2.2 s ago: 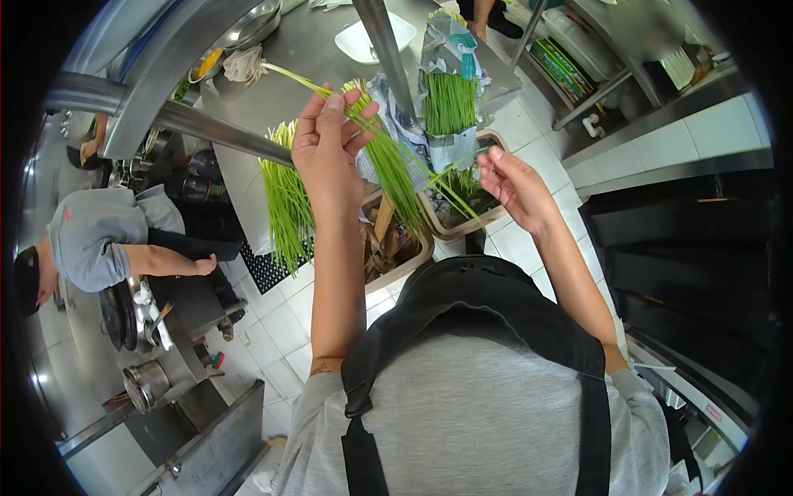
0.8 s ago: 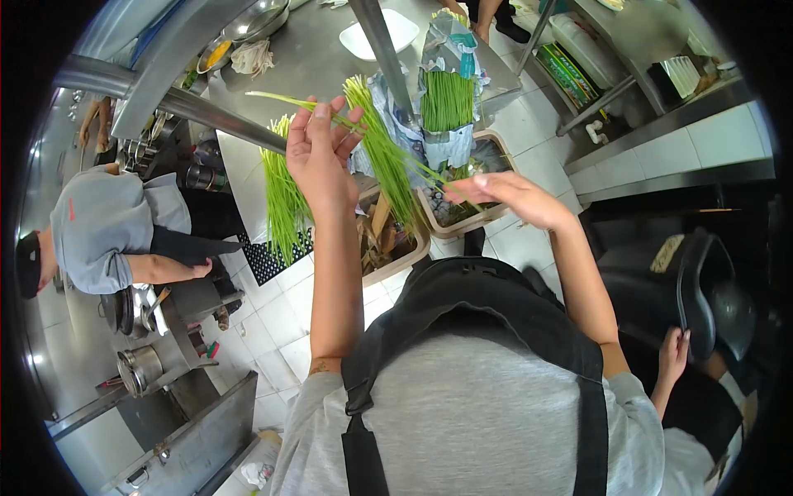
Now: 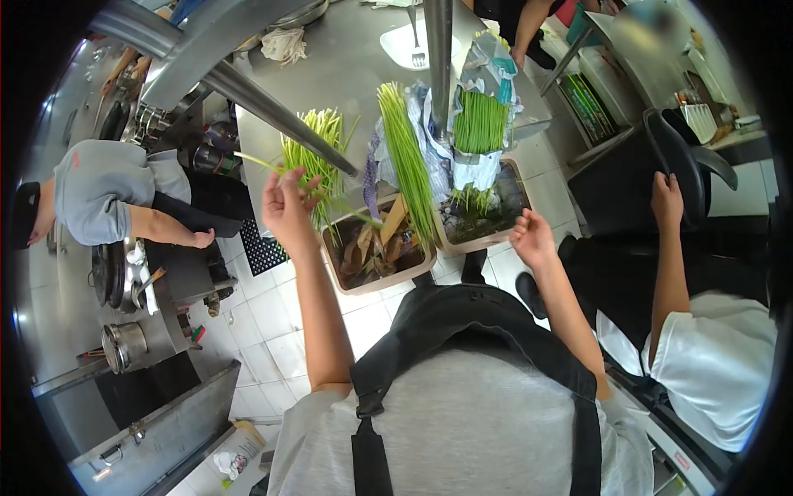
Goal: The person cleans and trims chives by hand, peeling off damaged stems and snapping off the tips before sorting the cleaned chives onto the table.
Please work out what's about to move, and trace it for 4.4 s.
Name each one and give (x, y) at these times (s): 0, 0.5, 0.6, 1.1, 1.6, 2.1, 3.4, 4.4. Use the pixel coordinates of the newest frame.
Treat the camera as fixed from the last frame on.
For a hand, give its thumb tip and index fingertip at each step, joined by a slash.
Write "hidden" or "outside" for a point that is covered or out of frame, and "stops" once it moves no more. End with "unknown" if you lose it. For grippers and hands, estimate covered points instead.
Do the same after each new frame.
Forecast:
small bunch of chives: hidden hidden hidden hidden hidden (372, 128) (420, 157) (478, 159)
left hand: (288, 174)/(282, 165) (346, 159)/(316, 149) (381, 163)/(344, 147) (399, 137)/(382, 130) (399, 132)/(380, 134) (384, 122)/(381, 128) (424, 145)/(437, 148) (490, 153)/(496, 155)
right hand: (529, 210)/(525, 212) (524, 221)/(521, 222) (527, 238)/(527, 234) (519, 196)/(519, 184) (506, 197)/(498, 186) (526, 191)/(521, 181) (448, 133)/(440, 125) (519, 146)/(515, 145)

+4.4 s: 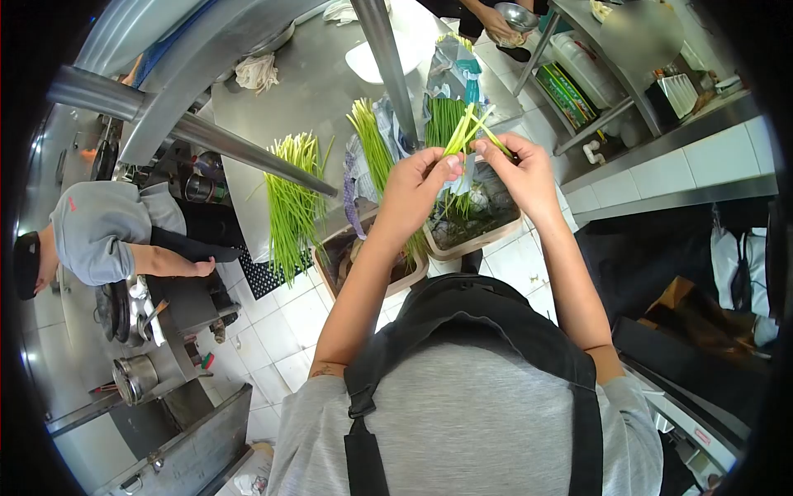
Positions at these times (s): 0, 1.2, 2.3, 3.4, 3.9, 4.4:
small bunch of chives: (442, 167) (444, 153) (453, 175) (393, 161) (454, 141) (462, 147)
thin damaged chive stalk: (501, 146) (532, 179) (537, 180) (540, 185) (548, 169) (521, 170)
left hand: (452, 160)/(460, 161) (448, 113)/(470, 112) (469, 147)/(489, 140) (394, 131)/(413, 123) (457, 100)/(476, 93) (465, 121)/(483, 120)
right hand: (481, 149)/(479, 147) (509, 169)/(502, 163) (530, 153)/(527, 154) (515, 180)/(515, 179) (518, 155)/(517, 156) (489, 172)/(488, 163)

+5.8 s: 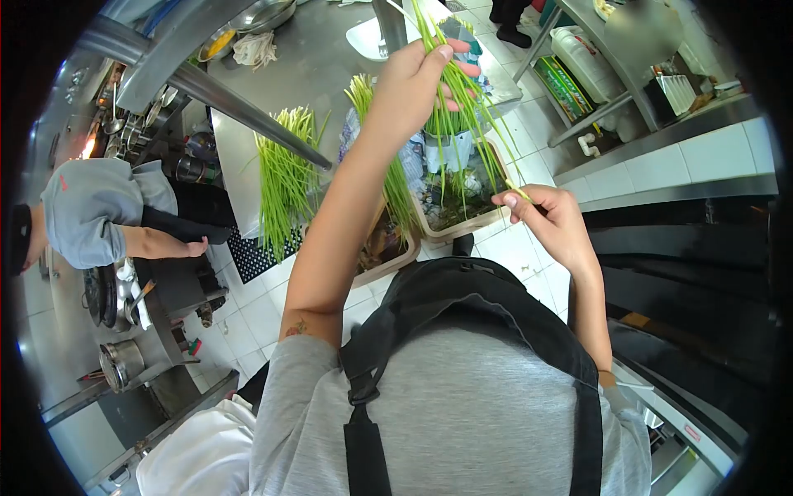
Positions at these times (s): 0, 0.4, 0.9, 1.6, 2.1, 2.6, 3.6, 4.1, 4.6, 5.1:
small bunch of chives: (449, 77) (485, 67) (453, 89) (364, 86) (372, 74) (357, 92) (362, 87) (341, 107) (327, 104) (321, 112)
thin damaged chive stalk: (530, 202) (500, 194) (491, 193) (524, 185) (495, 144) (496, 153) (499, 143) (508, 153) (510, 179) (481, 164)
left hand: (449, 49)/(466, 50) (477, 37)/(493, 41) (433, 61)/(452, 59) (324, 64)/(345, 50) (338, 52)/(357, 39) (320, 71)/(343, 64) (315, 58)/(341, 50) (288, 88)/(310, 78) (282, 87)/(298, 73) (278, 97)/(296, 81)
right hand: (511, 197)/(501, 203) (484, 189)/(483, 207) (494, 172)/(479, 176) (513, 154)/(513, 152) (482, 147)/(476, 133) (489, 132)/(477, 135) (465, 149)/(455, 143) (506, 115)/(493, 110) (479, 175)/(476, 163) (459, 171)/(453, 175)

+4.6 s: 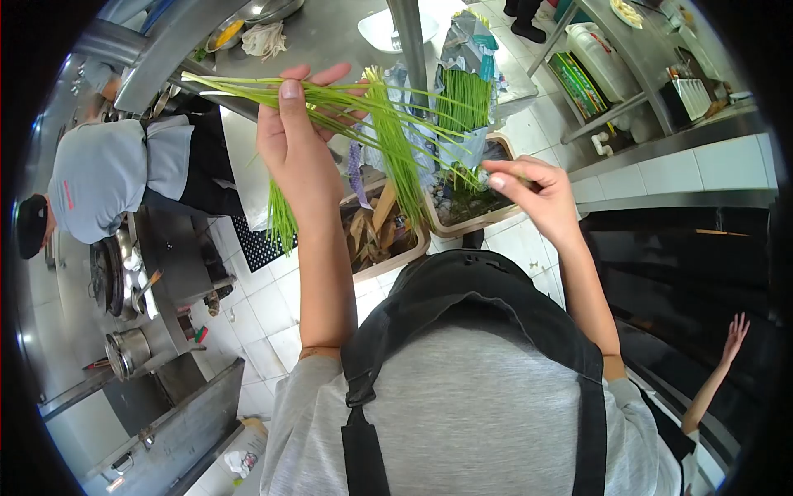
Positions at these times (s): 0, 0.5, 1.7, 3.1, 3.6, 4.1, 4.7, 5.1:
small bunch of chives: (337, 102) (331, 110) (290, 140) hidden hidden hidden hidden hidden
thin damaged chive stalk: (525, 182) (496, 165) (497, 138) (534, 128) (529, 132) (531, 145) (501, 145) (534, 155)
left hand: (289, 84)/(307, 68) (285, 95)/(304, 76) (234, 134)/(254, 114) (527, 149)/(524, 126) (535, 123)/(534, 128) (506, 108)/(507, 108) (512, 129)/(510, 125) (536, 163)/(533, 157)
right hand: (494, 177)/(491, 164) (474, 172)/(467, 175) (471, 141)/(470, 136) (554, 113)/(519, 97) (561, 119)/(526, 111) (541, 155)/(528, 151) (558, 138)/(535, 129) (552, 123)/(528, 110)

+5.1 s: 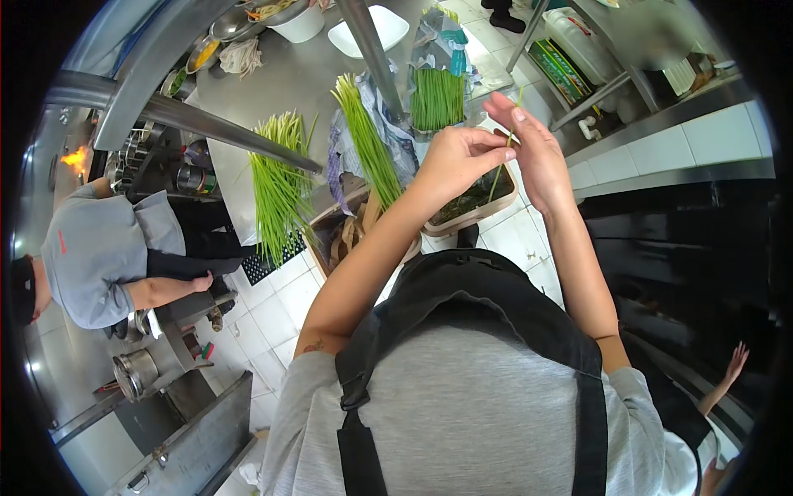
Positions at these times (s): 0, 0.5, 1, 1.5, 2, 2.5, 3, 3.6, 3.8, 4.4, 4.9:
thin damaged chive stalk: (506, 146) (468, 152) (268, 194) hidden hidden hidden hidden hidden hidden hidden hidden
large bunch of chives: (369, 146) (369, 146) (369, 146) (369, 146) (369, 151) (360, 173) (362, 171) (385, 152) (403, 146) (455, 156) (408, 155)
crumpled white and purple paper wrapper: (388, 139) (388, 139) (388, 139) (388, 139) (377, 120) (385, 148) (523, 166) (478, 168) (460, 185) stops
left hand: (508, 154)/(505, 148) (457, 122)/(461, 118) (269, 188)/(266, 186) (357, 138)/(343, 131) (385, 141)/(355, 135) (381, 161)/(377, 149) (382, 159)/(380, 156) (411, 151)/(404, 141) (439, 160)/(429, 145) (458, 169)/(469, 166) (432, 164)/(433, 156)
right hand: (518, 111)/(495, 101) (479, 168)/(465, 178) (489, 156)/(481, 155) (463, 150)/(466, 163) (379, 139)/(389, 130) (394, 144)/(388, 146) (552, 168)/(554, 164) (468, 175)/(475, 180) (482, 145)/(478, 140) (465, 106)/(445, 101) (432, 128)/(433, 121)

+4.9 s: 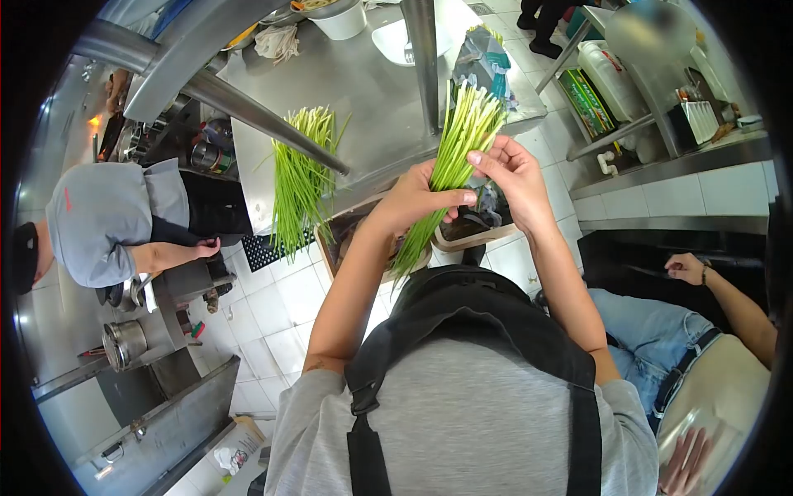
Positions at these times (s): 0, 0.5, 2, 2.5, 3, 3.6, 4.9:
large bunch of chives: (449, 177) (425, 182) (371, 163) (254, 223) (261, 209) (388, 180) (453, 137)
left hand: (469, 189)/(470, 181) (449, 185)/(449, 184) (404, 154)/(395, 142) (263, 196)/(254, 194) (260, 182)/(263, 178) (416, 189)/(418, 175) (493, 124)/(494, 122)
right hand: (476, 155)/(476, 147) (475, 164)/(472, 163) (447, 235)/(438, 234) (488, 209)/(485, 212) (485, 211)/(493, 221) (443, 164)/(429, 156) (522, 204)/(511, 198)

